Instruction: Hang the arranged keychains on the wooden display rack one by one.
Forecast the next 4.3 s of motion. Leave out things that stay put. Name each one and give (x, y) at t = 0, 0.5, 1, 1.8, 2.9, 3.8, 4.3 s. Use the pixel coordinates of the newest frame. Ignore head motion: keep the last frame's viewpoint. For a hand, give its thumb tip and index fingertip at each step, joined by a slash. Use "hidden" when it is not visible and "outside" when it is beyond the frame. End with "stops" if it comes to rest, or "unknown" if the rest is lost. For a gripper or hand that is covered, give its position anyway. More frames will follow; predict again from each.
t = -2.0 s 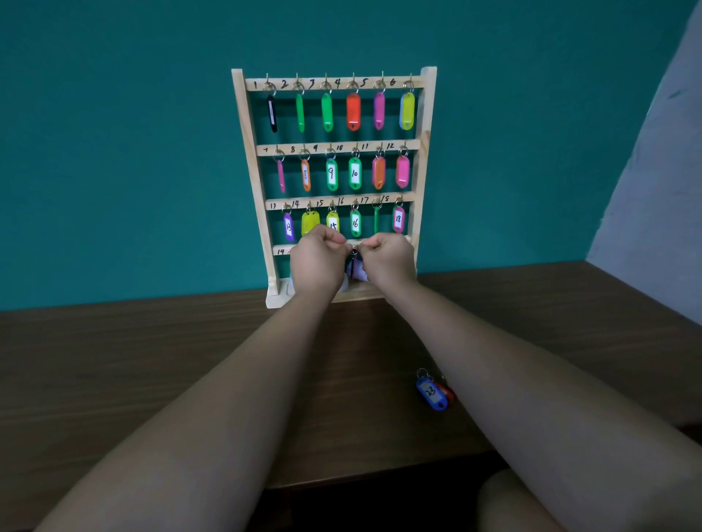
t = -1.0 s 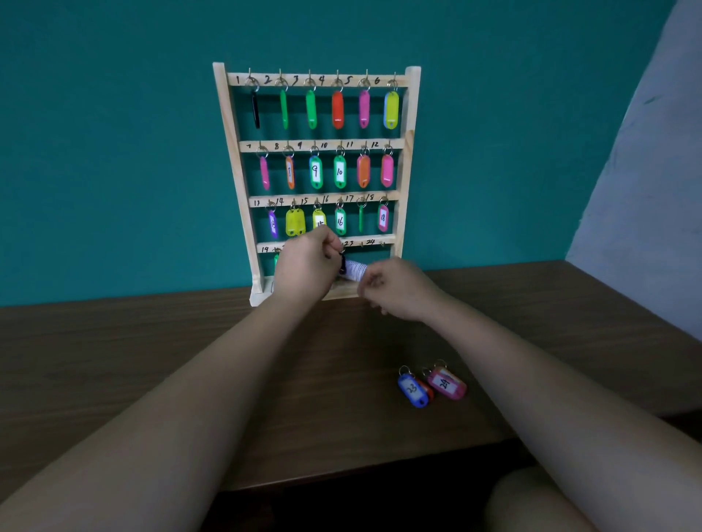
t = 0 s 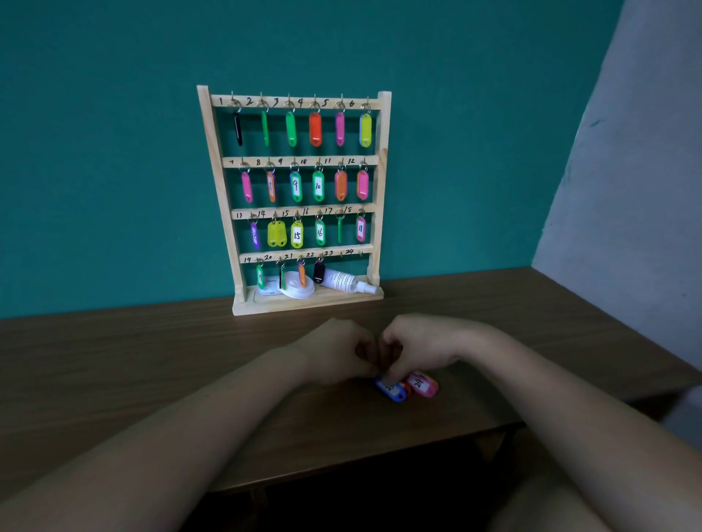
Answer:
blue key tag: (392, 389) (391, 386) (382, 347) (392, 318) (351, 270) (345, 268) hidden
red key tag: (406, 389) (406, 389) (395, 359) (401, 359) (338, 284) (329, 294) (324, 283)
left hand: (375, 370)/(375, 363) (369, 370)/(370, 360) (372, 366)/(376, 344) (399, 342)/(389, 327) (328, 286)/(324, 284) (320, 288)/(319, 283) (314, 282)/(311, 281)
right hand: (384, 379)/(382, 367) (382, 373)/(380, 366) (378, 333)/(378, 338) (389, 308)/(385, 307) (352, 271)/(348, 252) (347, 279)/(346, 256) (317, 285)/(319, 271)

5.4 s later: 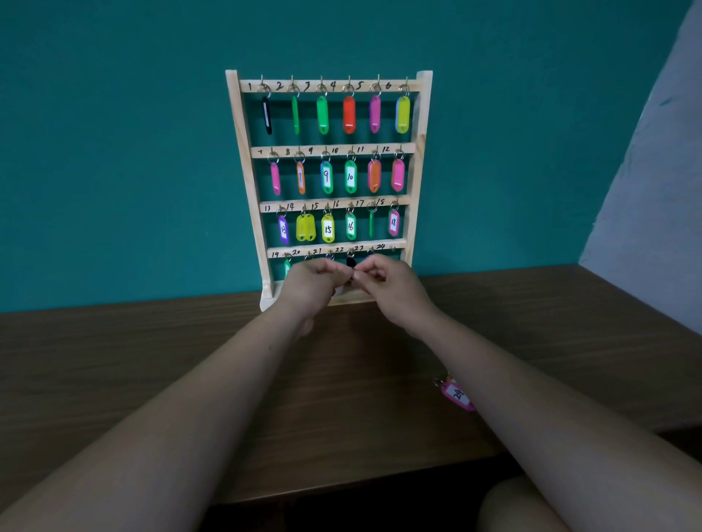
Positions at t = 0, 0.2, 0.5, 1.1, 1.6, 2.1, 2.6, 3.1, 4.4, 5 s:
red key tag: (353, 279) (353, 278) (357, 276) (364, 271) (370, 267) stops
pink key tag: (457, 396) (457, 396) (457, 396) (457, 396) (457, 396) (457, 396) (462, 396) (467, 408) (416, 355) (387, 283)
orange key tag: (463, 386) (463, 386) (463, 386) (463, 386) (463, 386) (463, 386) (466, 389) (453, 365) (406, 291) (398, 263)
left hand: (345, 273)/(347, 276) (349, 271)/(345, 275) (351, 290)/(352, 292) (356, 306)/(359, 307) (360, 311)/(361, 313) (409, 348)/(408, 340) (449, 381)/(430, 372) (454, 389)/(441, 377) (403, 337)/(405, 330) (381, 262)/(379, 259)
right hand: (355, 274)/(353, 274) (358, 272)/(356, 277) (379, 251)/(376, 260) (379, 252)/(376, 265) (389, 272)/(387, 270) (433, 337)/(429, 337) (458, 370)/(446, 363) (453, 345)/(446, 345) (412, 273)/(413, 277) (406, 248)/(399, 252)

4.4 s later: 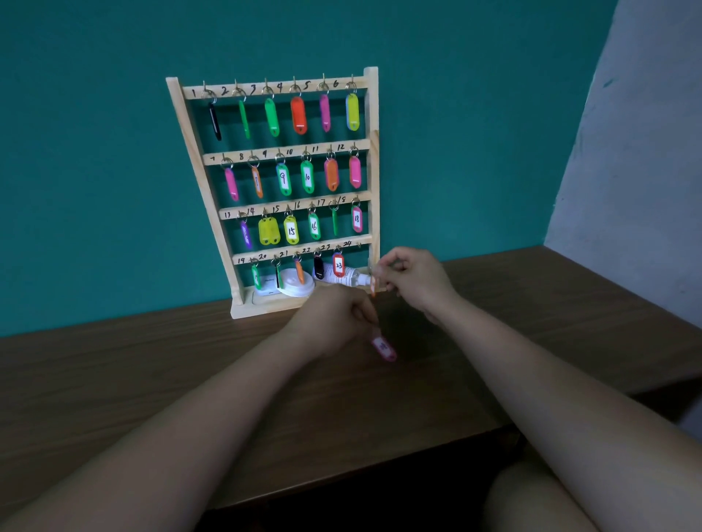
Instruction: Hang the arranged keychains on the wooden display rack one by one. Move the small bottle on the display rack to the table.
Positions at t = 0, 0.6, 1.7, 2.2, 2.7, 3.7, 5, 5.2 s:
pink key tag: (384, 348) (353, 280) hidden hidden (361, 260) stops
orange key tag: (373, 286) (365, 258) (363, 262) hidden hidden hidden hidden hidden
small spray bottle: (349, 276) (349, 276) (349, 276) (349, 276) (349, 276) (320, 289) (284, 328) (273, 343)
round white lid: (295, 283) hidden hidden hidden (297, 283) (279, 306) (167, 386) (143, 403)
small pale blue case: (267, 286) (267, 286) (267, 286) (267, 286) hidden hidden (225, 379) (223, 378)
left hand: (371, 332)/(372, 324) (346, 260)/(344, 256) (347, 240)/(358, 242) (340, 262)/(342, 261) (294, 294)/(292, 276) (291, 321)/(283, 291) (217, 381)/(204, 348) (256, 424)/(239, 373)
right hand: (377, 268)/(379, 271) (372, 243)/(365, 248) (383, 251)/(380, 258) (363, 267)/(365, 268) (348, 285)/(346, 269) (335, 298)/(328, 273) (274, 324)/(283, 274) (254, 333)/(260, 280)

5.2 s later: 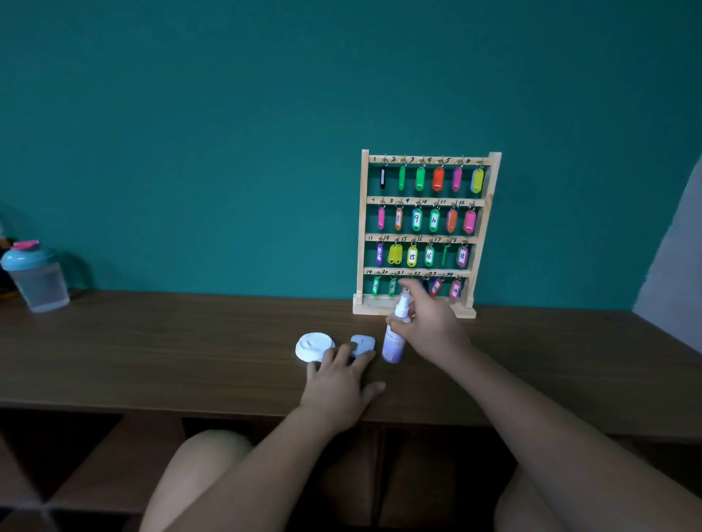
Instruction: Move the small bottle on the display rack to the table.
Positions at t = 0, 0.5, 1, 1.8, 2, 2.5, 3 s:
small spray bottle: (396, 330) (368, 327) (353, 310) (333, 304) (329, 297) (325, 289) (325, 284)
round white lid: (314, 347) (290, 334) (264, 321) (272, 315) (273, 314) (278, 304) (274, 296)
small pale blue case: (363, 344) (349, 332) (333, 325) (313, 316) (308, 311) stops
left hand: (383, 379)/(371, 345) (353, 356)/(338, 331) (316, 340)/(304, 319) (319, 344)/(318, 321) (317, 336)/(312, 318) (306, 328)/(294, 323) (307, 322)/(300, 310)
right hand: (391, 317)/(399, 284) (370, 347)/(386, 327) (338, 333)/(354, 319) (336, 336)/(336, 328) (333, 334)/(329, 321) (323, 324)/(324, 308) (316, 321)/(325, 310)

